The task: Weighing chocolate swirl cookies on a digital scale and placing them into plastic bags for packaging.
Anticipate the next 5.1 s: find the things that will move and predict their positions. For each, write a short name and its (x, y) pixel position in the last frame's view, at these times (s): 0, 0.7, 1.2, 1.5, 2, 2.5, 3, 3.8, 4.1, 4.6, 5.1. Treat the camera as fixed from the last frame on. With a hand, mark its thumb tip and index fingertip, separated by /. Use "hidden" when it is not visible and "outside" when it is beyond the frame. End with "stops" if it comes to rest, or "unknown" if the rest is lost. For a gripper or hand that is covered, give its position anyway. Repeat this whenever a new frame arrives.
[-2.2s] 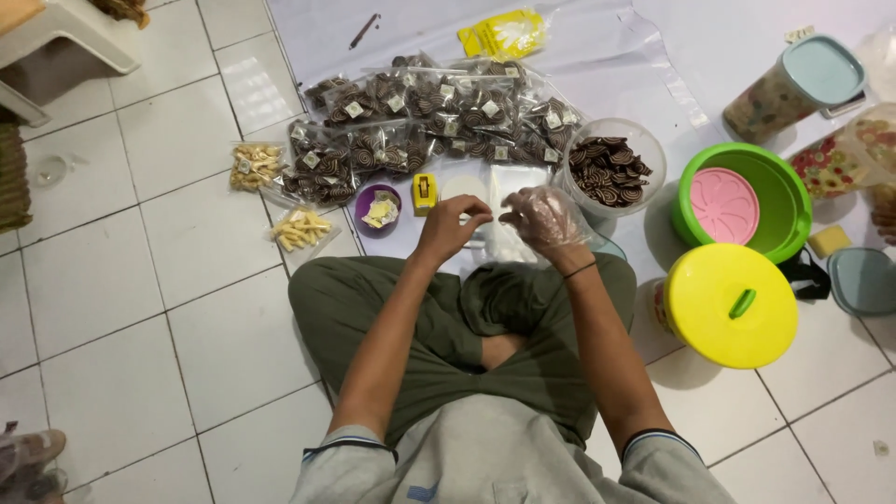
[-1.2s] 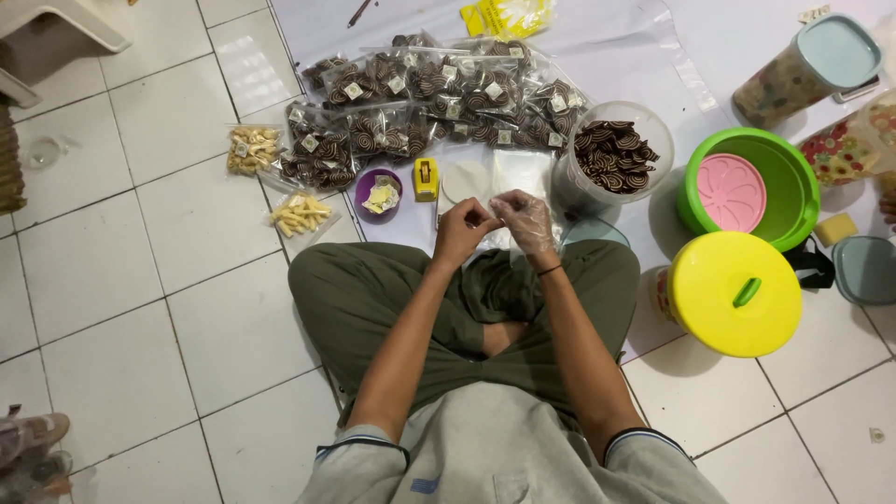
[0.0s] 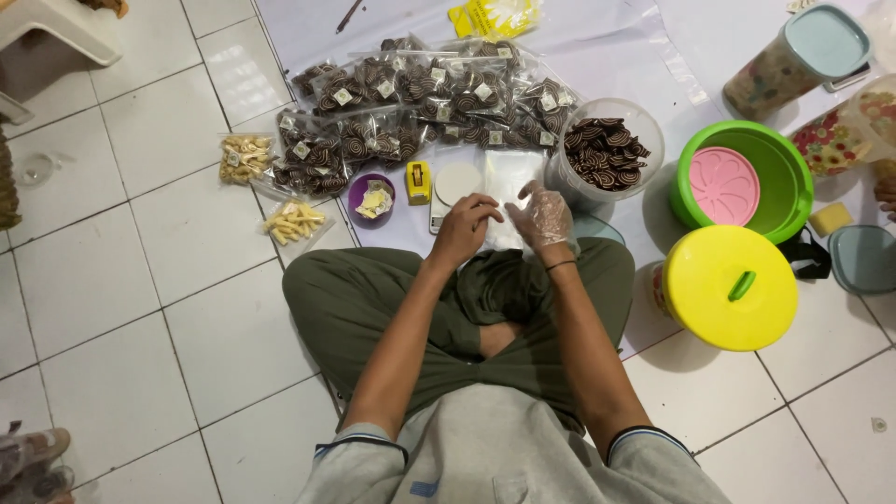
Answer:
clear tub of swirl cookies: (610, 147) (610, 147) (608, 147) (606, 150) (604, 159) (600, 177) stops
handful of swirl cookies: hidden hidden hidden hidden hidden hidden hidden hidden hidden (587, 192) (521, 188)
left hand: (485, 215)/(499, 225) (471, 202)/(486, 197) (485, 208)/(490, 194) (486, 208)/(491, 193) (489, 209)/(492, 193) (490, 209)/(493, 192) (502, 204)/(503, 188) (501, 201)/(503, 188) (499, 201)/(499, 181) (501, 205)/(500, 182) (511, 206)/(509, 177)
right hand: (512, 207)/(525, 201) (521, 217)/(522, 190) (567, 193)/(567, 188) (581, 199)/(584, 202) (589, 214)/(590, 219) (568, 212)/(574, 215) (561, 179)/(560, 162) (562, 192)/(558, 182) (582, 189)/(571, 178) (590, 202)/(580, 188) (522, 195)/(522, 179)

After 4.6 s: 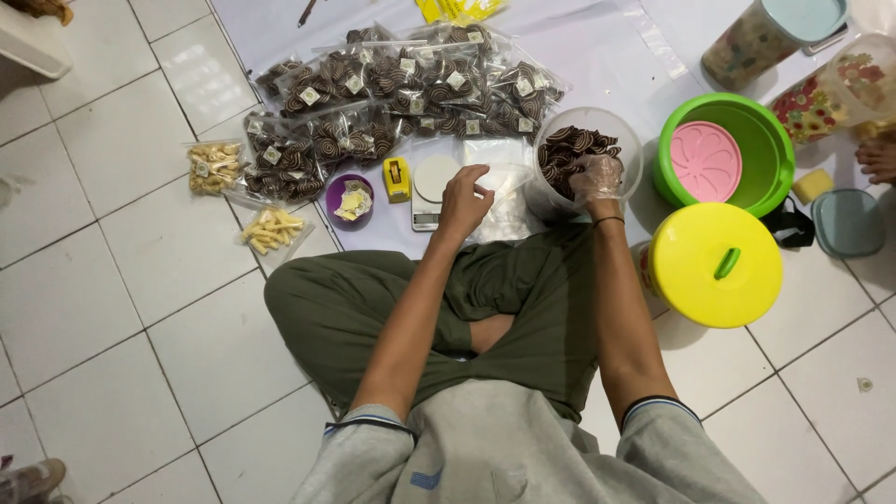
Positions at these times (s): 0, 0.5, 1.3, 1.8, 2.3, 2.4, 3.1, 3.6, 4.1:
handful of swirl cookies: (577, 171) (507, 176) hidden hidden hidden hidden hidden hidden hidden
handful of swirl cookies: hidden hidden hidden hidden hidden (555, 170) (517, 181) hidden hidden
left hand: (489, 194)/(486, 169) (499, 194)/(495, 164) (494, 205)/(487, 173) (490, 206)/(484, 177) (494, 205)/(487, 175) (498, 202)/(492, 174) (511, 203)/(506, 172) stops
right hand: (581, 182)/(570, 168) (510, 184)/(509, 166) (553, 160)/(552, 148) (553, 177)/(555, 166) (557, 180)/(550, 170) (547, 181)/(538, 170) (519, 190)/(513, 179) (566, 191)/(575, 174) (567, 192)/(565, 174)

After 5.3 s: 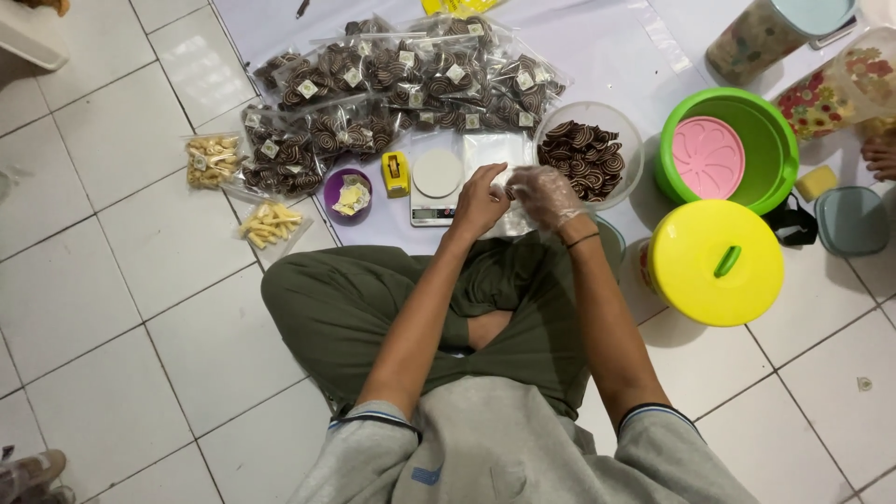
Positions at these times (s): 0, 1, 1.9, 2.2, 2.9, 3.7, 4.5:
handful of swirl cookies: hidden hidden hidden hidden hidden (602, 152) (527, 179)
right hand: (515, 191)/(505, 185) (566, 184)/(566, 178) (561, 185)/(566, 175) (570, 171)/(574, 162) (557, 184)/(563, 173) (586, 162)/(587, 152) (524, 186)/(516, 168)

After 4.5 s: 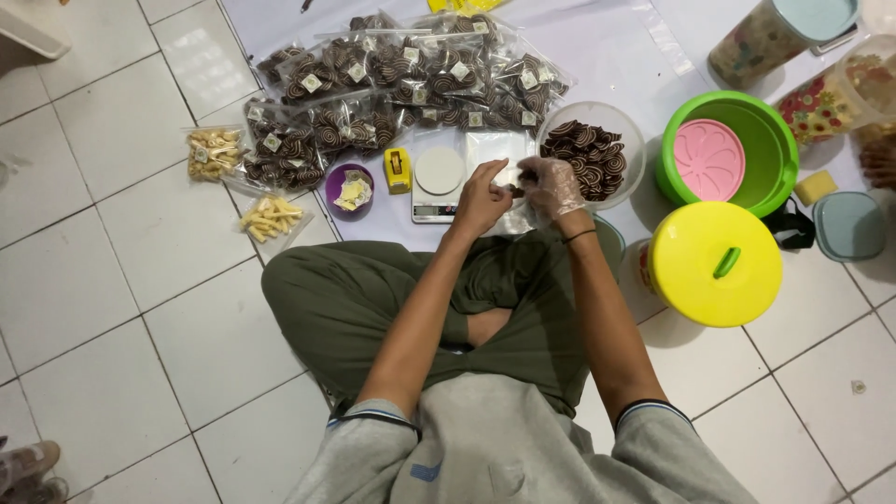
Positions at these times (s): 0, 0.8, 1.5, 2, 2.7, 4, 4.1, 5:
clear plastic bag: (514, 196) (489, 174) (484, 177) (435, 168) stops
left hand: (507, 197)/(507, 162) (462, 170)/(478, 152) (388, 155)/(385, 139) (375, 177)/(371, 165) (375, 170)/(373, 159) (414, 190)/(416, 177) (415, 191)/(416, 177) (421, 191)/(423, 179)
right hand: (523, 185)/(515, 166) (516, 145)/(514, 137) (478, 161)/(485, 164) (480, 161)/(482, 162) (489, 156)/(516, 142) (556, 153)/(556, 136) (545, 168)/(549, 136) (553, 162)/(565, 155)

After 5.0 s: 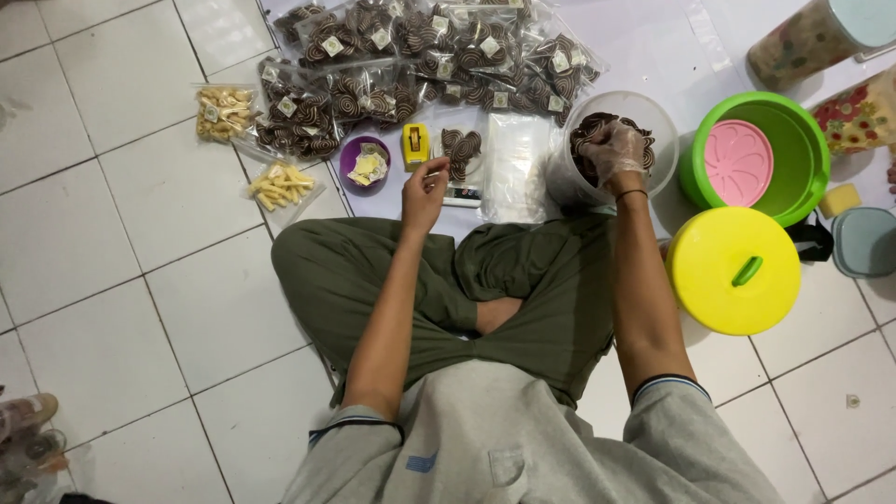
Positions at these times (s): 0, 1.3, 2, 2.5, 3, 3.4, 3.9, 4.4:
handful of swirl cookies: (594, 137) (524, 131) (507, 146) (518, 132) (520, 142) (492, 144) hidden hidden
left hand: (446, 173)/(448, 159) (425, 170)/(426, 156) (461, 182)/(450, 161) (453, 187)/(447, 160) (415, 181)/(410, 149) stops
right hand: (583, 151)/(596, 145) (538, 119)/(541, 111) (516, 136)/(524, 128) (508, 144)/(511, 138) (523, 116)/(512, 147) (491, 104)/(492, 144) (520, 127)/(525, 124) (485, 172)/(493, 166)

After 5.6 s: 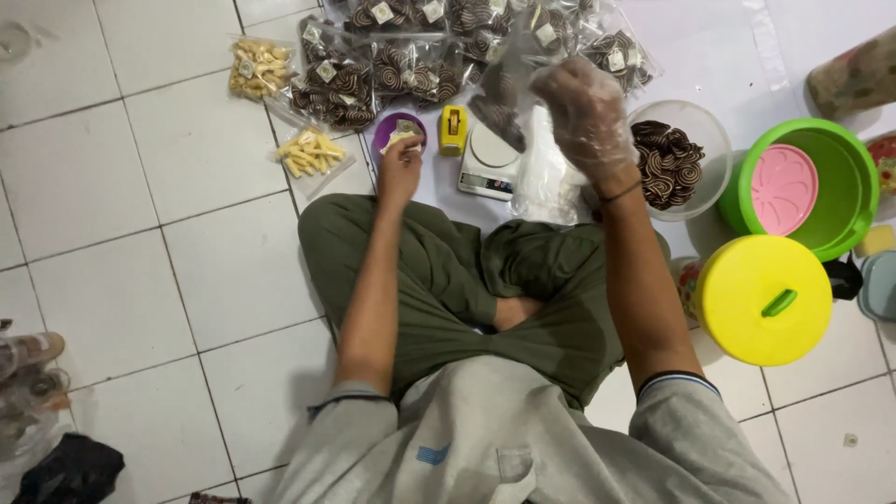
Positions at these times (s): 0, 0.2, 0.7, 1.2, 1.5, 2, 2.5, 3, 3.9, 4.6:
clear plastic bag: (507, 101) (503, 143) (476, 148) (521, 173) (511, 185) (538, 184) (548, 171) (526, 192) (526, 194) (540, 169)
small paper label: hidden hidden hidden (395, 129) (478, 130) (482, 145) (486, 160) (490, 175) (520, 194) hidden
left hand: (416, 158)/(422, 140) (395, 152)/(397, 142) (407, 152)/(413, 140) (405, 133)/(398, 126) (487, 137)/(480, 131) (575, 118)/(576, 114) (549, 87)/(552, 82) (493, 170)/(487, 163) (510, 194)/(510, 187) (531, 180)/(514, 131)
right hand: (539, 74)/(536, 88) (552, 106)/(539, 125) (508, 152)/(499, 159) (539, 158)/(529, 156) (544, 170)/(529, 169) (605, 160)/(615, 130) (558, 162)/(531, 145) (584, 169)/(540, 146) (563, 156)/(519, 159) (586, 165)/(547, 136)

